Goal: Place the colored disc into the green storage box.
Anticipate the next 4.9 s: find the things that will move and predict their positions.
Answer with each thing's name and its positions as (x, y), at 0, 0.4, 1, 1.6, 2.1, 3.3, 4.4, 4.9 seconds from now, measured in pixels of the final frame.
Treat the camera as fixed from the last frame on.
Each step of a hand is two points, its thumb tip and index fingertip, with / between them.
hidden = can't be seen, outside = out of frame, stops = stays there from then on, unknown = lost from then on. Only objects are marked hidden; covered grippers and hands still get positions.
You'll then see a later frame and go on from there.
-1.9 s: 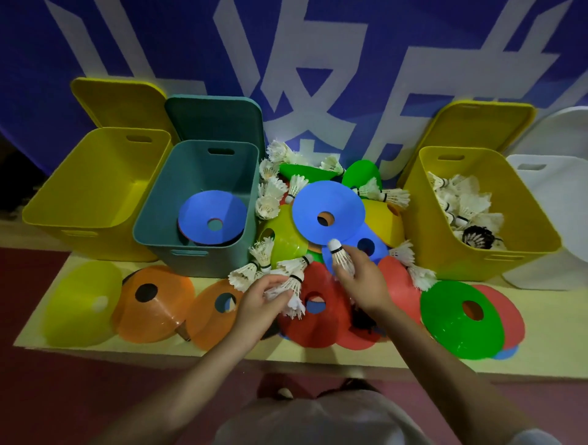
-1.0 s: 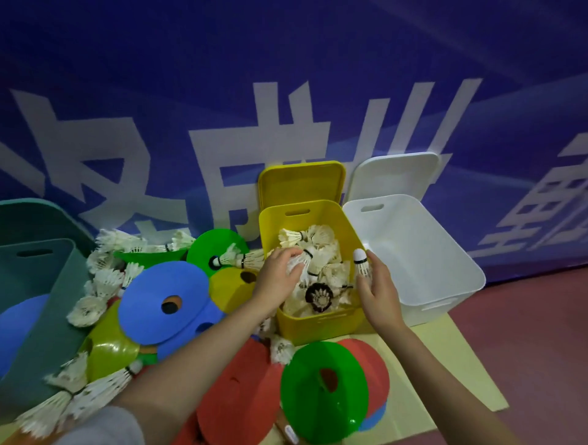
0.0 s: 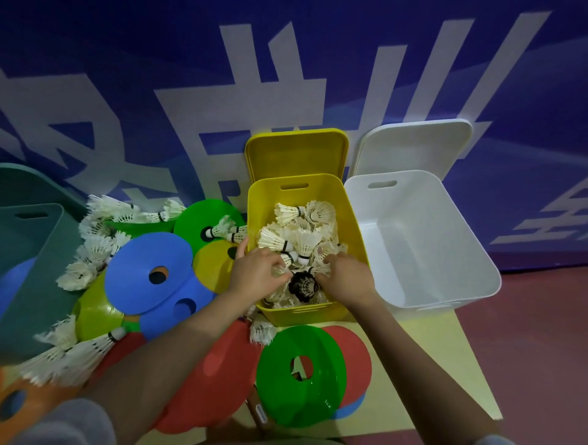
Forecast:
white shuttlecock: (44, 364) (44, 364) (44, 364) (32, 369) (3, 379) (243, 266) (279, 208) hidden
white shuttlecock: (94, 350) (94, 350) (94, 350) (99, 347) (101, 326) (328, 245) (306, 214) (302, 217)
left hand: (294, 269)/(284, 266) (245, 252)/(250, 242) (39, 372)/(47, 357) (46, 373)/(32, 363) (12, 391)/outside (248, 272)/(235, 252) (285, 213)/(266, 201) (259, 216)/(251, 195)
right hand: (318, 271)/(325, 256) (293, 257)/(295, 242) (94, 345)/(102, 322) (104, 353)/(111, 330) (100, 335)/(117, 309) (329, 252)/(331, 246) (311, 216)/(315, 210) (297, 227)/(297, 216)

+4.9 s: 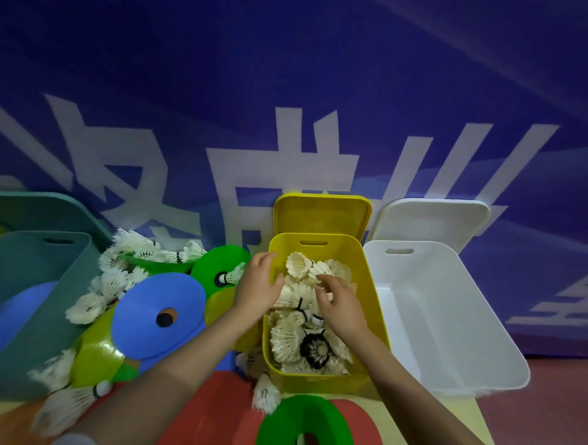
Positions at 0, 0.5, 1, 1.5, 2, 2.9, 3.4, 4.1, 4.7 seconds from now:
white shuttlecock: (55, 372) (55, 372) (55, 372) (55, 372) (63, 374) (82, 371) (258, 305) (296, 279) (301, 281)
white shuttlecock: (75, 401) (75, 401) (67, 408) (89, 400) (88, 404) (165, 337) (320, 300) (316, 320) (319, 310)
left hand: (281, 271)/(275, 249) (127, 339)/(136, 321) (25, 417)/(30, 399) (62, 404)/(53, 401) (44, 417)/(40, 397) (92, 378)/(86, 357) (262, 318)/(259, 290) (298, 288)/(302, 267) (293, 279)/(305, 266)
right hand: (317, 287)/(317, 275) (181, 334)/(181, 321) (73, 421)/(76, 385) (78, 417)/(101, 388) (74, 418)/(97, 386) (165, 347)/(165, 320) (317, 310)/(331, 290) (323, 321)/(320, 304) (325, 311)/(327, 296)

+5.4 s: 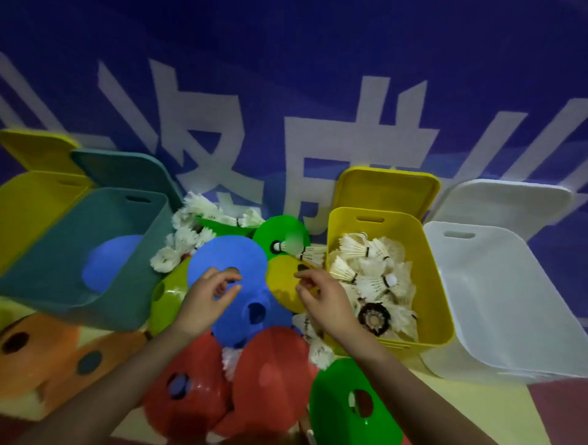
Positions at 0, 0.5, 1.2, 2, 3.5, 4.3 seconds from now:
white shuttlecock: hidden (150, 359) (153, 361) (194, 309) (354, 264) (354, 272)
white shuttlecock: (231, 362) (231, 362) (222, 357) (246, 285) (389, 328) (389, 328)
left hand: (239, 288)/(245, 282) (148, 371)/(146, 341) (148, 344)/(153, 353) (188, 302)/(188, 295) (366, 267)/(364, 253) (355, 268)/(361, 259)
right hand: (298, 286)/(294, 276) (205, 338)/(205, 328) (217, 374)/(226, 347) (251, 285)/(254, 271) (437, 277)/(430, 253) (416, 262)/(408, 250)

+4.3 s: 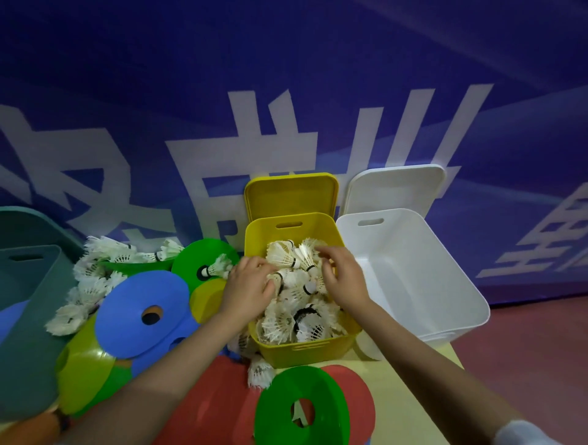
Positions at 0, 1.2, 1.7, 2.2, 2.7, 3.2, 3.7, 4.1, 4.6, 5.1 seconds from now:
white shuttlecock: (116, 281) (123, 280) (125, 282) (115, 264) (238, 294) (282, 263) (296, 271) hidden hidden hidden
white shuttlecock: hidden (236, 262) (220, 263) (238, 254) (323, 274) (327, 269) hidden hidden hidden hidden
left hand: (272, 278)/(277, 267) (119, 280)/(112, 270) (129, 282)/(121, 272) (124, 264)/(111, 248) (248, 295)/(236, 271) (292, 265)/(282, 244) (303, 272)/(291, 250) (277, 261)/(275, 246) (171, 328)/(176, 314) (235, 355)/(242, 330)
right hand: (324, 259)/(316, 249) (226, 281)/(233, 270) (213, 259)/(226, 258) (225, 247)/(233, 247) (329, 270)/(336, 257) (334, 266)/(333, 252) (350, 258)/(344, 265) (322, 265)/(320, 250) (225, 364)/(217, 352) (244, 367)/(277, 373)

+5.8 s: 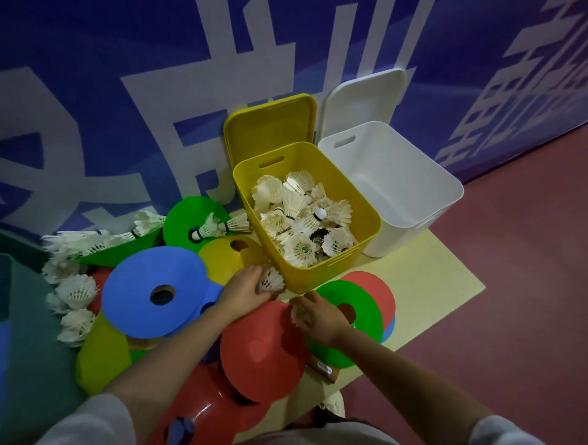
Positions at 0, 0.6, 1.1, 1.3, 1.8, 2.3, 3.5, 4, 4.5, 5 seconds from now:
white shuttlecock: (271, 281) (229, 255) (264, 191) (267, 195) (270, 199) hidden hidden hidden hidden hidden
white shuttlecock: (300, 316) (282, 300) (310, 164) (298, 180) (302, 175) hidden hidden hidden hidden hidden
white shuttlecock: hidden hidden (71, 239) (71, 239) (71, 239) (71, 239) (73, 239) (40, 234) (96, 216) (270, 183)
white shuttlecock: (147, 222) (147, 222) (147, 222) (147, 222) (147, 222) (147, 222) (148, 233) (132, 219) (217, 196) (316, 169)
left hand: (276, 288)/(269, 271) (237, 260)/(219, 236) (280, 188)/(253, 172) (280, 194)/(254, 177) (272, 193)/(263, 182) (198, 221)/(183, 205) (73, 249)/(51, 235) (33, 240)/(18, 225) (82, 215)/(70, 198) (258, 179)/(256, 164)
right hand: (292, 321)/(293, 300) (284, 311)/(274, 294) (307, 168)/(305, 160) (301, 175)/(298, 176) (310, 177)/(303, 165) (248, 195)/(239, 182) (154, 236)/(148, 226) (131, 226)/(124, 217) (219, 204)/(213, 194) (319, 172)/(317, 170)

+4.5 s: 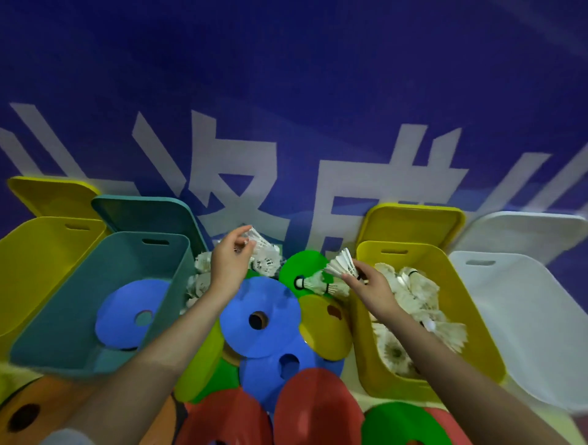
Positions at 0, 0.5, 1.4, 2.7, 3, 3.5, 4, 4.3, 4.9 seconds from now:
white shuttlecock: (259, 245) (397, 277) (395, 303) hidden hidden hidden hidden hidden hidden
white shuttlecock: (343, 266) (446, 281) (412, 271) hidden hidden hidden hidden hidden hidden
white shuttlecock: hidden (230, 253) (230, 253) (224, 249) (226, 250) (250, 240) (364, 295) (410, 340) (408, 354)
white shuttlecock: (312, 283) (312, 283) (312, 283) (309, 283) (312, 289) (329, 251) (422, 267) (465, 298) (429, 303)
left hand: (252, 240)/(250, 226) (387, 269)/(390, 255) (402, 303)/(394, 289) (224, 252)/(220, 237) (226, 252)/(222, 235) (245, 243)/(244, 220) (363, 297)/(373, 273) (414, 332)/(426, 315) (410, 352)/(422, 328)
right hand: (342, 274)/(342, 263) (448, 286)/(445, 283) (407, 278)/(421, 287) (311, 276)/(314, 261) (311, 294)/(317, 279) (319, 253)/(323, 256) (430, 266)/(427, 262) (470, 295)/(469, 293) (432, 303)/(439, 285)

